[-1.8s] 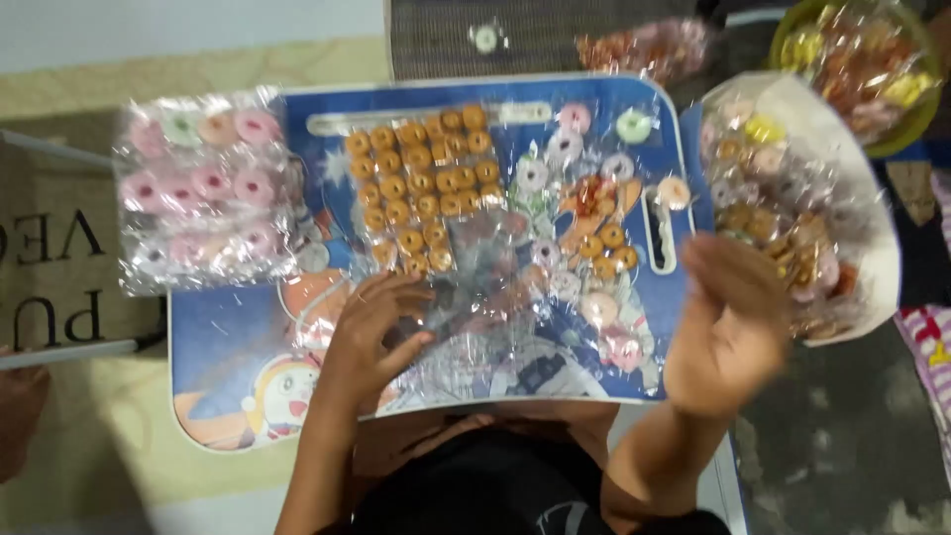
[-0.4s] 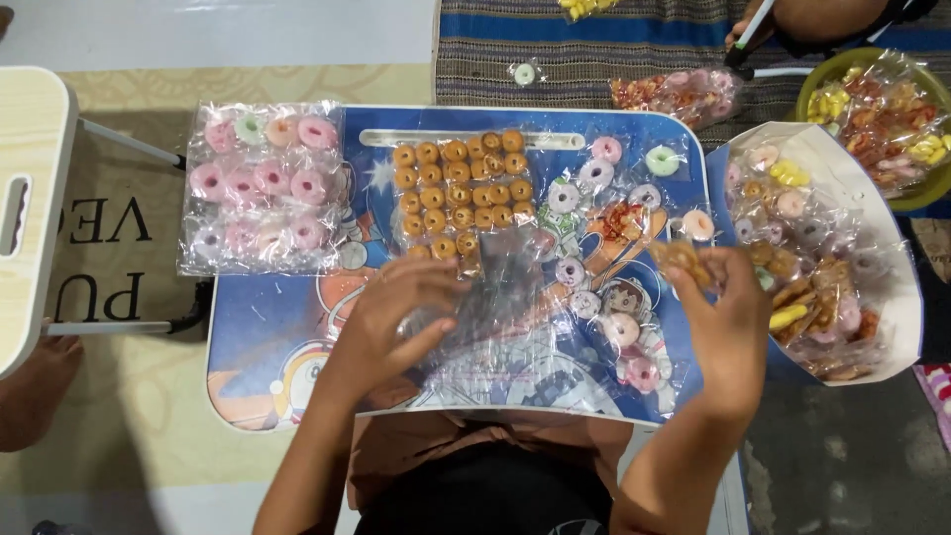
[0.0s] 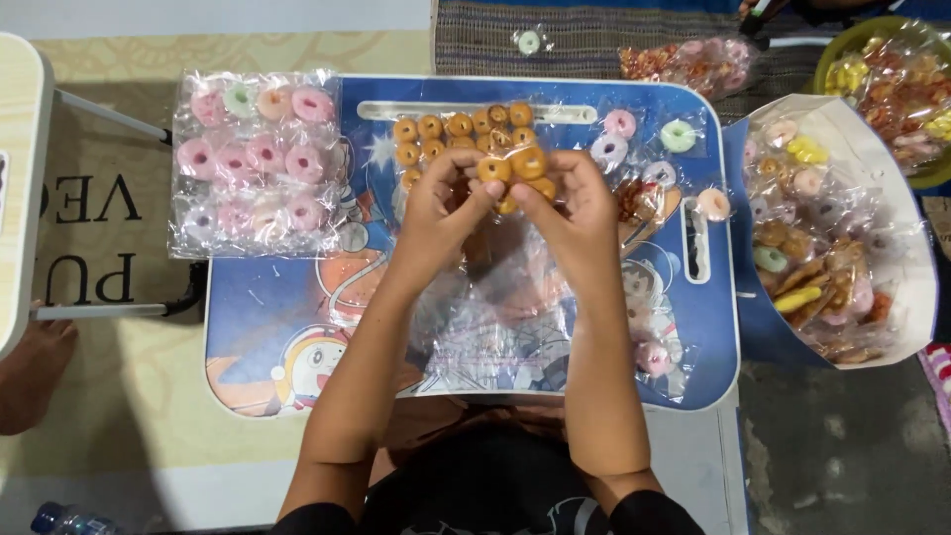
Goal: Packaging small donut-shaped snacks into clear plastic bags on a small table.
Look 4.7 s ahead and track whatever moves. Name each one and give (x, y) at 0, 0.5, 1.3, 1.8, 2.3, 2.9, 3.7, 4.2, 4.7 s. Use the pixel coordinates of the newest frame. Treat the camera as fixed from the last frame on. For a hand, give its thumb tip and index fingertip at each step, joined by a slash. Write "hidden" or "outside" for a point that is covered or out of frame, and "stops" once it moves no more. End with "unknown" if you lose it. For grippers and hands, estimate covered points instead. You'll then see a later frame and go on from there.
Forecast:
small packet of four brown ring snacks: (516, 177) (486, 172) (506, 173) (507, 178) (511, 181) (503, 180) (510, 174) (513, 172) (513, 182)
left hand: (498, 182)/(491, 155) (482, 175)/(471, 158) (484, 173)/(482, 159) (491, 178)/(486, 163) (497, 183)/(496, 174) (484, 169)/(486, 165) (497, 186)/(489, 171) (502, 190)/(496, 177) (499, 188)/(499, 184)
right hand: (519, 190)/(540, 166) (520, 185)/(527, 174) (522, 191)/(556, 137) (525, 188)/(549, 150) (532, 185)/(549, 152) (519, 193)/(540, 157) (540, 182)/(557, 152) (543, 179)/(558, 157) (536, 179)/(547, 156)

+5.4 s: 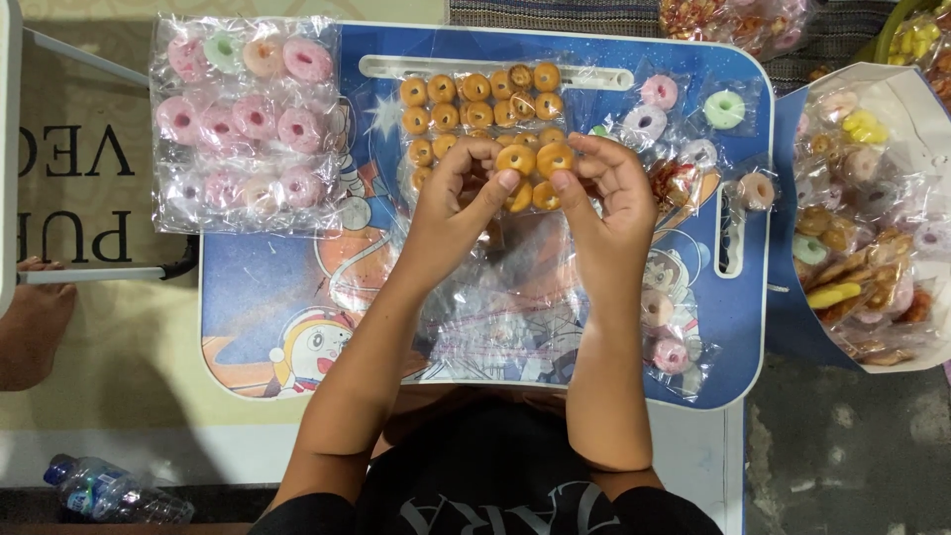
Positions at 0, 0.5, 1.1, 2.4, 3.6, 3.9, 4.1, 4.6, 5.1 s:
small packet of four brown ring snacks: (533, 175) (529, 187) (526, 196) (525, 165) (524, 145) (521, 143) (529, 150) (680, 143) (717, 250)
left hand: (517, 172)/(513, 165) (509, 160)/(508, 146) (503, 161)/(506, 155) (529, 182)/(527, 169) (516, 171)/(510, 162) (511, 171)/(506, 162) (521, 176)/(510, 155) (449, 154)/(448, 138) (504, 332)/(535, 271)
right hand: (557, 172)/(574, 141) (561, 166)/(557, 151) (574, 160)/(557, 170) (560, 172)/(565, 137) (547, 174)/(565, 135) (550, 175)/(573, 126) (557, 180)/(577, 133) (691, 188)/(737, 150) (733, 288)/(798, 254)

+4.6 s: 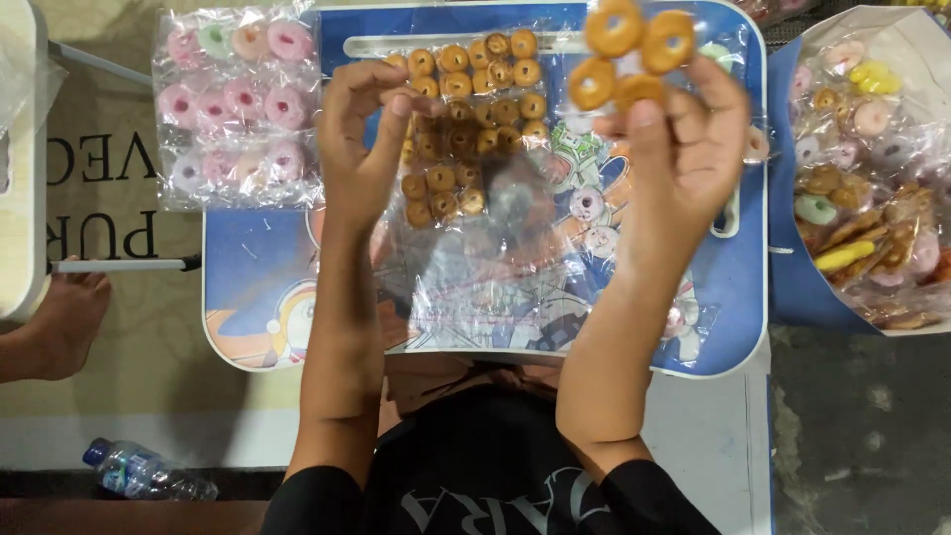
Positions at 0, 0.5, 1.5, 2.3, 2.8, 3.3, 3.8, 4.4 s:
small packet of four brown ring snacks: (632, 62) (682, 174) (488, 242) (498, 180) (491, 181) (465, 176) (478, 173) (480, 181)
left hand: (405, 94)/(403, 78) (487, 288)/(513, 224) (474, 241)/(460, 239) (475, 243)/(461, 239) (475, 248)/(466, 237) (465, 233)/(492, 187) (465, 236)/(494, 189) (464, 234)/(489, 179)
right hand: (641, 104)/(688, 62) (697, 210)/(761, 167) (503, 268)/(511, 240) (461, 287)/(476, 211) (471, 261)/(490, 212) (455, 263)/(479, 193) (483, 343)/(476, 245) (834, 185)/(866, 146)

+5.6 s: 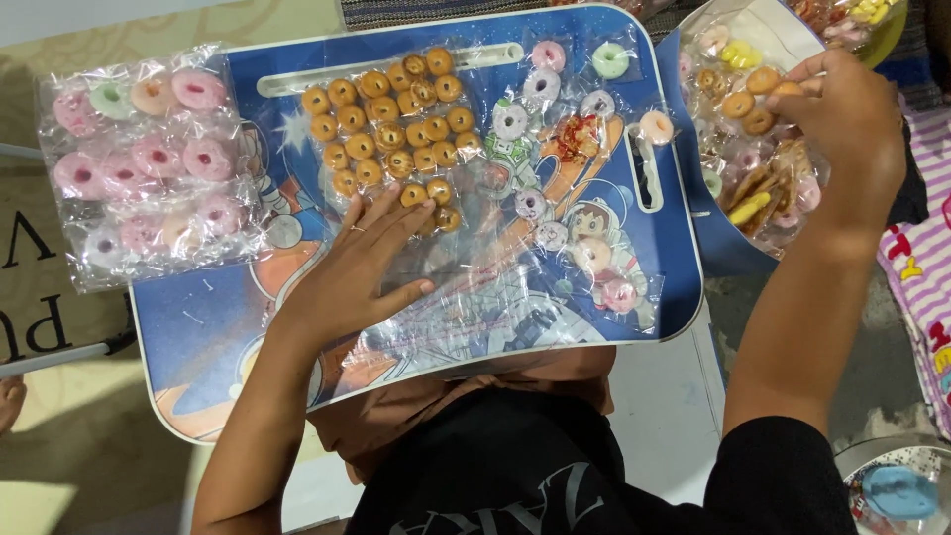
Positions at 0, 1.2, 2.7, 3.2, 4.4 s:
small packet of four brown ring snacks: (761, 101) (444, 147) (457, 163) (465, 163) (457, 137)
left hand: (435, 283)/(438, 207) (429, 151)/(421, 138) (444, 165)/(424, 124) (450, 175)/(433, 152) (430, 155)/(421, 137)
right hand: (773, 99)/(798, 86) (452, 176)/(457, 148) (478, 159)/(482, 146) (478, 157)/(485, 144) (492, 146)/(512, 134)

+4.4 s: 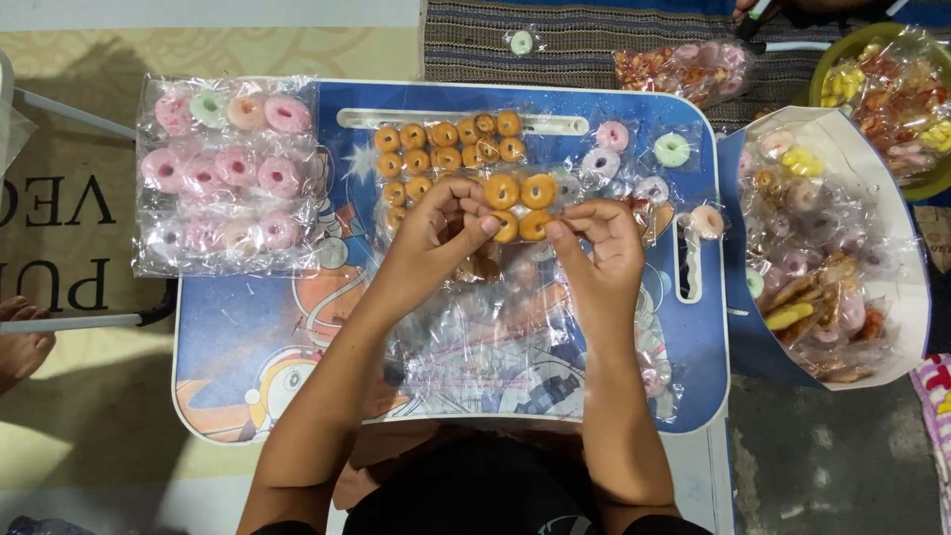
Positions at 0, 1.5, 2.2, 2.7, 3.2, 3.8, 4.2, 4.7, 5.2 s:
small packet of four brown ring snacks: (519, 207) (627, 176) (499, 362) (509, 309) (506, 292) (511, 270) (508, 252) stops
left hand: (490, 221)/(485, 201) (487, 329)/(519, 307) (495, 316)/(510, 299) (498, 321)/(518, 297) (498, 344)/(517, 277) (478, 328)/(514, 289) (483, 327)/(517, 298) stops
right hand: (552, 224)/(572, 215) (643, 213)/(670, 181) (532, 377)/(523, 358) (509, 358)/(516, 309) (481, 410)/(510, 331) (457, 374)/(490, 299) (463, 345)/(484, 285) (459, 341)/(485, 285) (457, 351)/(482, 292)

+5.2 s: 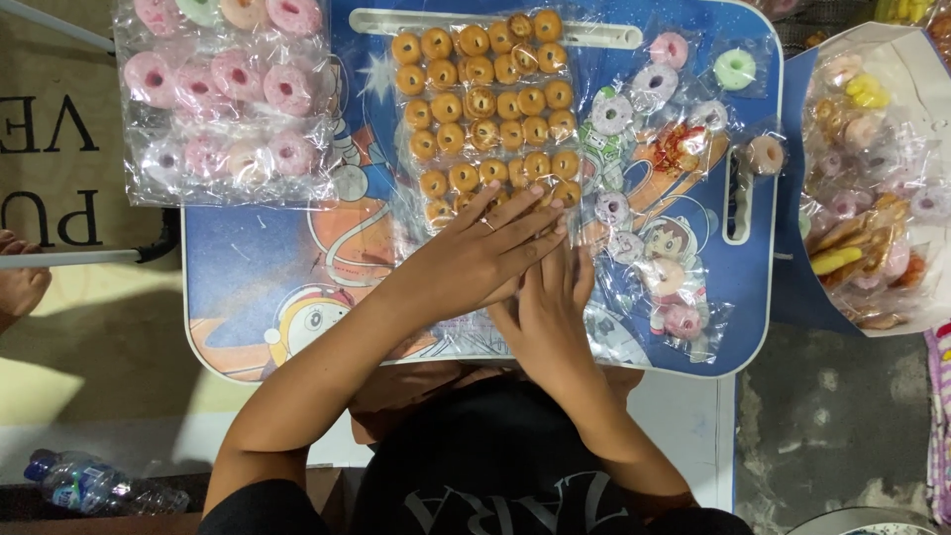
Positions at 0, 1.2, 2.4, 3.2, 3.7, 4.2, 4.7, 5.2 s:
left hand: (527, 264)/(562, 237) (525, 244)/(525, 170) (526, 251)/(530, 177) (527, 253)/(531, 184) (527, 255)/(532, 187) stops
right hand: (490, 293)/(520, 230) (443, 325)/(456, 251) (437, 331)/(443, 262) (480, 320)/(517, 245) (478, 308)/(522, 233) (474, 305)/(517, 233) (471, 299)/(509, 227) (466, 310)/(500, 237)

